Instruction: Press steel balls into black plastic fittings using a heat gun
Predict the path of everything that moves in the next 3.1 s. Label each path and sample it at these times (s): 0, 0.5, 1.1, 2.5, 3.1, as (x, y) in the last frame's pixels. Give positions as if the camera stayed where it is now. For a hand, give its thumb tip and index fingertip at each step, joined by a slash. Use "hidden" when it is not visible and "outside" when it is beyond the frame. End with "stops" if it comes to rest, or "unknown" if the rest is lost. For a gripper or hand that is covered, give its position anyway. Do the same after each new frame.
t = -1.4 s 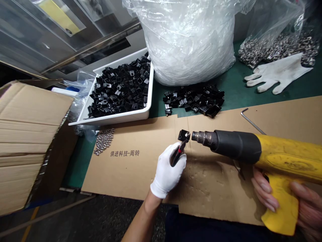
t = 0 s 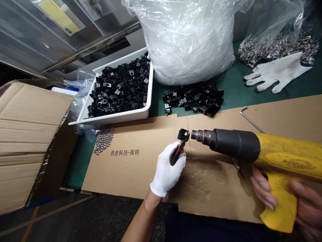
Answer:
right hand: (292, 184)/(263, 183) (291, 185)/(262, 182) (291, 185)/(261, 180) (291, 185)/(260, 176) (292, 185)/(260, 174)

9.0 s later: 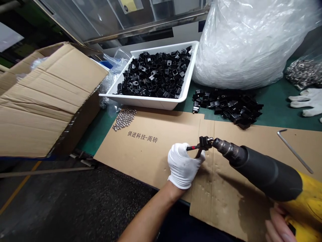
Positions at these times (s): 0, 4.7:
red and black pliers: (196, 149) (181, 150)
black plastic fitting: (204, 143) (190, 149)
small steel insert: (210, 141) (194, 145)
left hand: (198, 148)/(188, 146) (187, 141)/(179, 153)

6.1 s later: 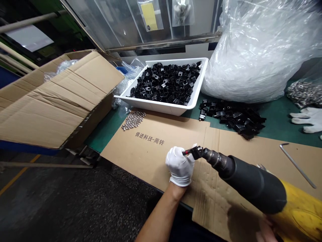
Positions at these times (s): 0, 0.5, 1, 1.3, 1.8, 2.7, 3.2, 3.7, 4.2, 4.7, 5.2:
yellow heat gun: (282, 201) outside outside outside stops
red and black pliers: (188, 153) (182, 139) (198, 144) (204, 151) (214, 166) (220, 174) (221, 178) (220, 172) (218, 169) (219, 171) (221, 173)
black plastic fitting: (197, 152) (179, 130) (197, 129) (205, 134) (215, 149) (231, 162) (230, 164) (225, 158) (222, 156) (223, 157) (229, 162)
metal hex key: (297, 165) (297, 165) (297, 165) (299, 159) (293, 151) (256, 170) (253, 175) (242, 167) (234, 164) (237, 165) (249, 164)
small steel insert: (201, 149) (180, 126) (196, 125) (204, 130) (216, 146) (237, 163) (236, 165) (230, 159) (226, 156) (227, 156) (234, 162)
left hand: (194, 146)/(187, 155) (193, 142)/(177, 137) (202, 143)/(205, 141) (207, 148)/(212, 147) (213, 161)/(221, 168) (224, 180)/(227, 172) (226, 182)/(228, 179) (224, 176)/(224, 187) (222, 175)/(224, 185) (223, 176)/(224, 188) (225, 176)/(222, 190)
right hand: (279, 212)/(246, 174) outside outside (317, 174)/(318, 170) (297, 156)/(298, 160) (271, 182)/(258, 166) (266, 184)/(252, 172) (251, 175)/(244, 166) (237, 172)/(235, 164) (241, 172)/(235, 165) (255, 165)/(244, 166)

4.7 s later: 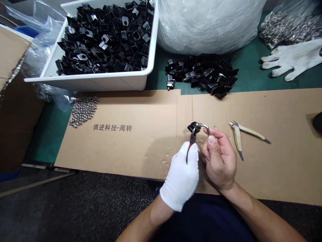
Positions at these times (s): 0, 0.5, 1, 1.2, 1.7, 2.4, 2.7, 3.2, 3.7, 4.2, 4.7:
red and black pliers: (191, 143) (192, 146) (189, 153) (172, 154) (87, 156) (88, 159) (83, 161) (86, 124) (102, 95) (156, 94) (162, 95)
black plastic fitting: (194, 128) (199, 132) (197, 135) (177, 134) (76, 145) (78, 149) (72, 151) (72, 104) hidden hidden hidden
metal hex key: (208, 131) (217, 128) (214, 129) (205, 126) (129, 116) (109, 120) (103, 116) (160, 124) (166, 130) (173, 138) (174, 137)
small steel insert: (198, 126) (204, 130) (202, 130) (186, 127) (99, 124) (81, 128) hidden hidden hidden hidden hidden
left hand: (195, 148)/(198, 158) (195, 148)/(195, 162) (190, 150)/(195, 163) (171, 150)/(180, 160) (80, 159)/(103, 152) (82, 164)/(102, 153) (78, 162)/(98, 153) (89, 125)/(98, 120) (105, 106)/(97, 99) (154, 102)/(147, 97) (158, 104)/(154, 98)
right hand: (211, 139)/(205, 133) (223, 129)/(214, 131) (217, 129)/(209, 131) (200, 127)/(197, 133) (106, 119)/(109, 126) (79, 129)/(91, 128) (67, 128)/(82, 127) (137, 135)/(143, 133) unknown

